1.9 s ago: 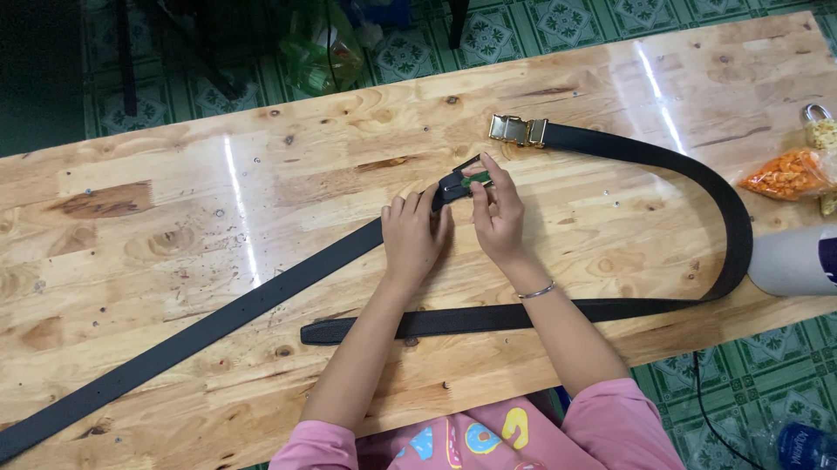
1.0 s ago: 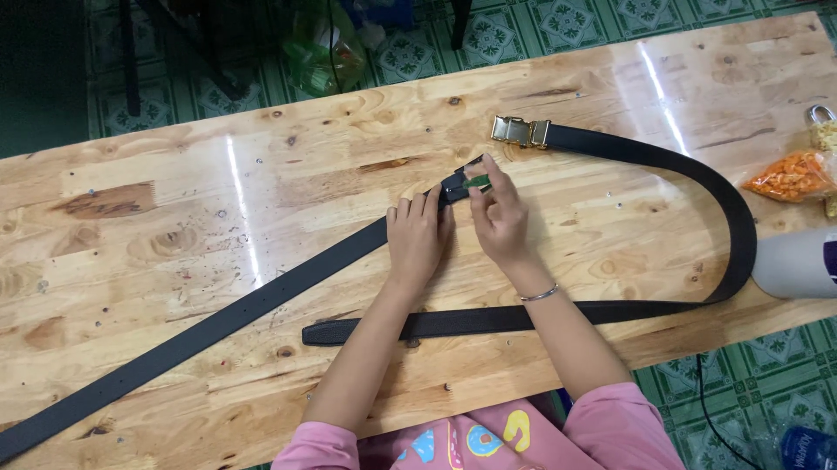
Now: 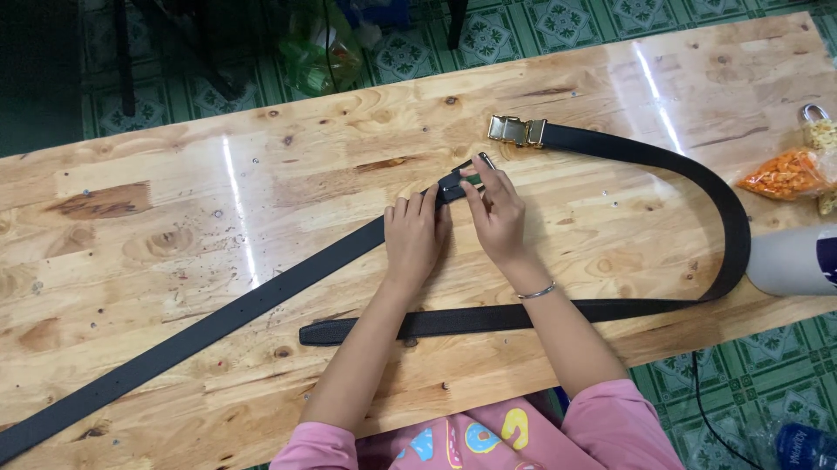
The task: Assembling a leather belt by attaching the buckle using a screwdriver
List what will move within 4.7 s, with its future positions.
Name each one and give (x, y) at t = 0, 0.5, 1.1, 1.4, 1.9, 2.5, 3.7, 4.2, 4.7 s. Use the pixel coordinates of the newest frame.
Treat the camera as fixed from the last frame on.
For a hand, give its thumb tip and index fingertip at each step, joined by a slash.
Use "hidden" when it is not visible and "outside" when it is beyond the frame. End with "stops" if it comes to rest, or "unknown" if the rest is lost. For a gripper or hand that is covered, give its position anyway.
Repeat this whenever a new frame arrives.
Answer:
small green-handled screwdriver: (472, 180) (469, 181) (465, 196) (470, 196) (493, 182) (476, 187) stops
right hand: (467, 183)/(473, 156) (468, 189)/(485, 153) (452, 193)/(459, 187) (456, 191)/(470, 192) (480, 174)/(494, 185) (464, 186)/(464, 177) (480, 183)/(486, 162) (472, 186)/(474, 170) (475, 188)/(483, 169)

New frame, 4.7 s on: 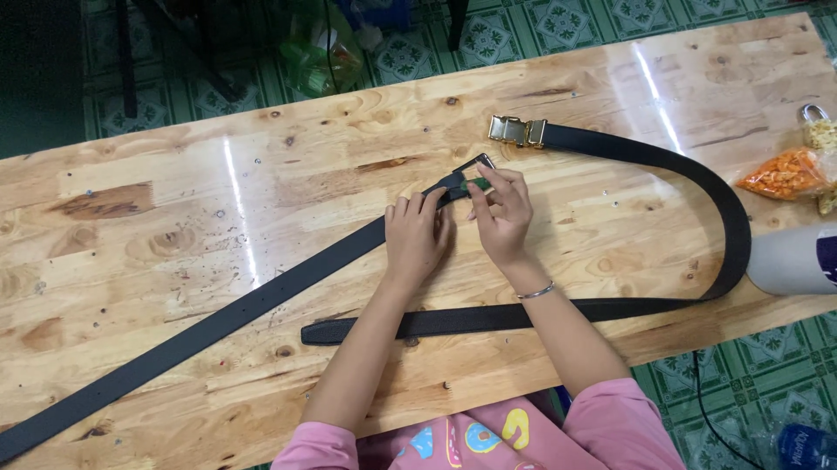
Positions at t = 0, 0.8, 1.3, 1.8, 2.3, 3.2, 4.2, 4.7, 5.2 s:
small green-handled screwdriver: (476, 184) (469, 181) (470, 187) (470, 179) (475, 181) (479, 183) (501, 184) (497, 177) (506, 168)
left hand: (442, 212)/(444, 192) (443, 213)/(445, 193) (428, 210)/(435, 209) (430, 209)/(430, 228) (433, 210)/(428, 205) (444, 208)/(434, 189) (444, 209)/(435, 205) (445, 208)/(434, 202) (452, 204)/(436, 184)
right hand: (476, 187)/(484, 169) (461, 192)/(481, 166) (476, 190)/(480, 179) (461, 193)/(479, 164) (475, 188)/(481, 169) (476, 186)/(487, 168) (505, 187)/(520, 171) (510, 176)/(519, 164) (523, 166)/(530, 155)

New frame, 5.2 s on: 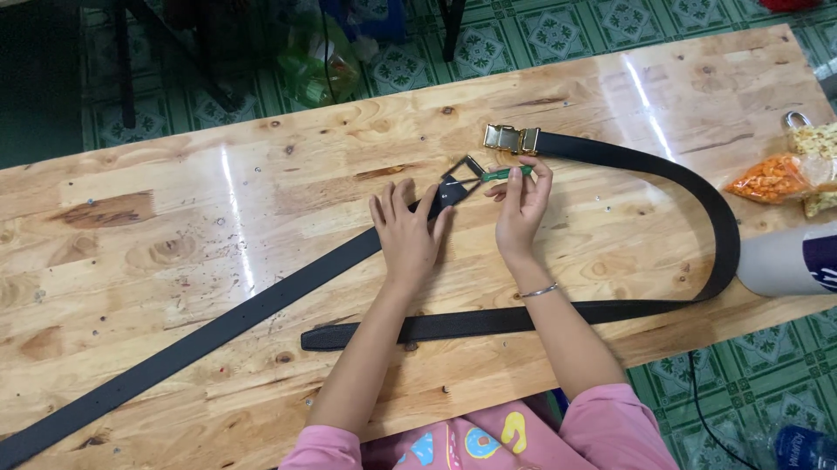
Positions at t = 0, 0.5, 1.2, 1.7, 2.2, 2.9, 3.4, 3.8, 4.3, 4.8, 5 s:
small green-handled screwdriver: (501, 174) (491, 180) (483, 184) (474, 191) (475, 190) (477, 183) (476, 181) (482, 179) (480, 185) (476, 184) (469, 186)
right hand: (518, 172)/(524, 161) (505, 173)/(510, 159) (493, 180)/(495, 166) (478, 189)/(478, 174) (480, 189)/(481, 173) (484, 185)/(484, 157) (474, 185)/(477, 161) (475, 183)/(488, 156) (472, 184)/(483, 164) (472, 185)/(480, 164) (469, 192)/(475, 165)

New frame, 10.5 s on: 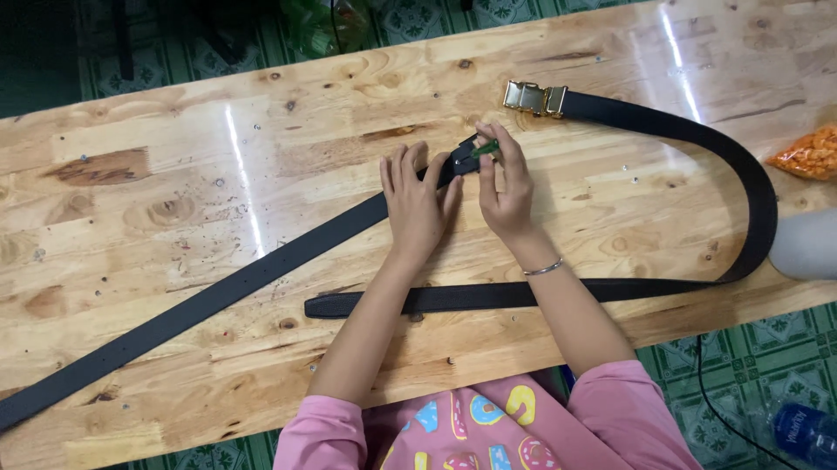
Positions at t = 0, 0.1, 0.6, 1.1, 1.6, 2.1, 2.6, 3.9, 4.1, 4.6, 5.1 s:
right hand: (485, 153)/(494, 123) (486, 152)/(491, 124) (485, 150)/(493, 124) (473, 152)/(479, 126) (472, 156)/(471, 130) (484, 151)/(488, 120) (483, 152)/(489, 125) (489, 155)/(497, 123) (487, 155)/(496, 127) (485, 154)/(481, 129) (490, 153)/(492, 125)

